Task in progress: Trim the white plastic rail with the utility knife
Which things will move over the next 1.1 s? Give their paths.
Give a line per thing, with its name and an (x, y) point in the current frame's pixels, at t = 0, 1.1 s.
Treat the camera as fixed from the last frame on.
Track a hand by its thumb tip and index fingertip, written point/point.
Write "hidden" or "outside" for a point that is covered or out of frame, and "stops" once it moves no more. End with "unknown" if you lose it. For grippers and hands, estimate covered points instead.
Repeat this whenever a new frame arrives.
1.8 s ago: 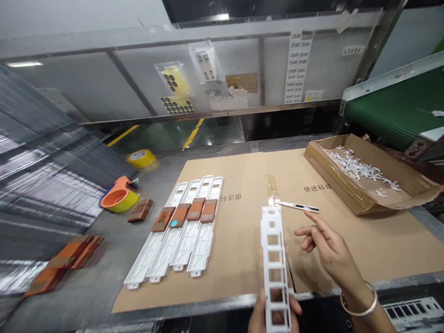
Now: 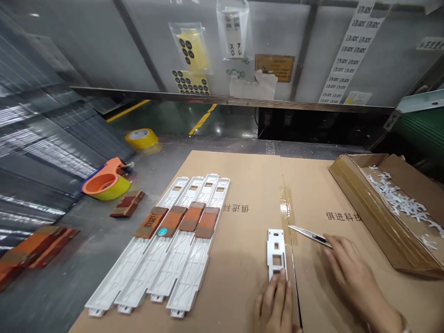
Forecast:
utility knife: (312, 236) (296, 254)
right hand: (328, 255)/(323, 239) (297, 250)/(292, 243)

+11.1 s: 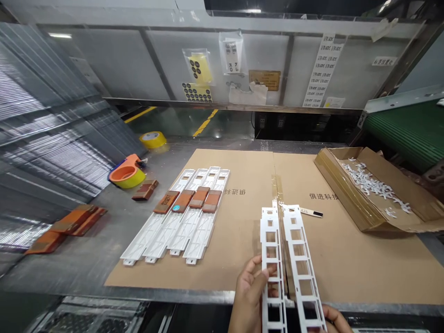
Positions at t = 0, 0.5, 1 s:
white slotted plastic rail: (273, 277) (272, 298) (271, 290)
left hand: (270, 263)/(267, 257) (268, 251)/(264, 246) (268, 248)/(263, 241)

